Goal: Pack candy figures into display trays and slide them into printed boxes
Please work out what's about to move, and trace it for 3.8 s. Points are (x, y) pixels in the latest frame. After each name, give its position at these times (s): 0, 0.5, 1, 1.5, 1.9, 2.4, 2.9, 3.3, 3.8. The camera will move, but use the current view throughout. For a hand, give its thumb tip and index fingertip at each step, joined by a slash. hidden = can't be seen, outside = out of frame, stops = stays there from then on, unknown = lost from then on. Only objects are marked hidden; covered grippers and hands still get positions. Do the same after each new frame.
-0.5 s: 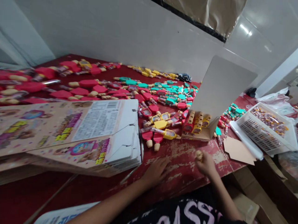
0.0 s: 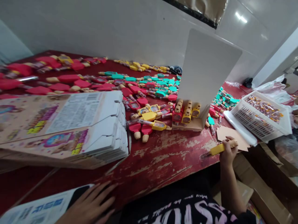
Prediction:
yellow candy figure: (218, 149) (205, 119) (200, 116) (196, 111) stops
yellow candy figure: (159, 125) (159, 125) (159, 125) (159, 125) (161, 125) (192, 145) (194, 123) (197, 121) (194, 114)
left hand: (103, 209)/(110, 202) (131, 181)/(139, 173) (174, 114)/(172, 107) (189, 109)/(189, 103) (156, 130)/(157, 123) (192, 142)/(190, 151) (190, 139)/(191, 128) (189, 139)/(190, 129) (188, 137)/(189, 130)
right hand: (224, 140)/(227, 138) (208, 114)/(210, 117) (203, 113)/(204, 116) (194, 111)/(195, 110) (191, 131)/(192, 127) (199, 140)/(194, 137) (198, 119)/(198, 118) (202, 118)/(202, 121) (191, 113)/(198, 107)

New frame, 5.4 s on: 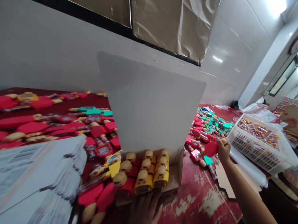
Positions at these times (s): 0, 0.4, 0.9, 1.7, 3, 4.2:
printed cardboard display box with lid: (150, 146) (149, 149) (150, 144) (149, 140) (149, 141) (151, 139)
red candy figure: (211, 148) (210, 159) (177, 167) (178, 162) (190, 161) (190, 161)
green candy figure: (208, 160) (208, 160) (208, 160) (208, 160) (206, 171) (179, 158)
left hand: (156, 203)/(160, 193) (157, 208)/(163, 202) (166, 170)/(171, 159) (165, 168)/(168, 160) (167, 168)/(169, 163) (167, 165)/(169, 162)
right hand: (216, 138)/(218, 143) (221, 141)/(221, 147) (182, 156)/(184, 160) (175, 159)/(176, 161) (203, 173)/(200, 163) (184, 151)/(184, 158)

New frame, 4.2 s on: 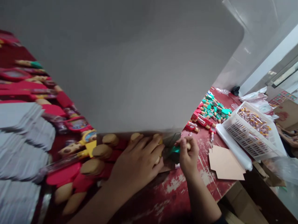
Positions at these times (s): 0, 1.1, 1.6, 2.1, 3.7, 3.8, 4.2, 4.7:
printed cardboard display box with lid: (137, 121) (133, 120) (131, 121) (130, 121) (130, 120) (127, 124) (128, 125) (127, 127)
green candy figure: (176, 150) (167, 143) (166, 136) stops
green candy figure: hidden hidden hidden hidden hidden hidden (176, 162) (173, 155)
right hand: (182, 140)/(180, 146) (170, 140)/(179, 123) (170, 129)/(172, 124) (171, 127)/(171, 122) unknown

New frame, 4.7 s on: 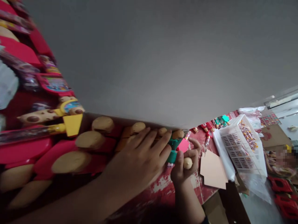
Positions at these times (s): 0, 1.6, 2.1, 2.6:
printed cardboard display box with lid: (135, 115) (139, 101) (150, 107) (144, 115)
green candy figure: (174, 157) (170, 146) stops
green candy figure: hidden (203, 145) (187, 162) (176, 175)
left hand: (163, 152)/(166, 147) (161, 151)/(166, 147) (122, 162)/(129, 139) (104, 146)/(97, 117)
right hand: (179, 151)/(179, 158) (201, 154)/(204, 145) (185, 168)/(191, 155) (187, 168)/(188, 174)

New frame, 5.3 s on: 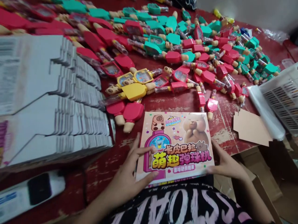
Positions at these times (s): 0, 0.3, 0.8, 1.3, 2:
printed cardboard display box with lid: (175, 147) (173, 138) (177, 127) (178, 126) (175, 128)
right hand: (208, 173)/(203, 135) (198, 154)/(199, 129) (199, 144)/(207, 121) (194, 158)/(200, 131) (200, 121)/(204, 105)

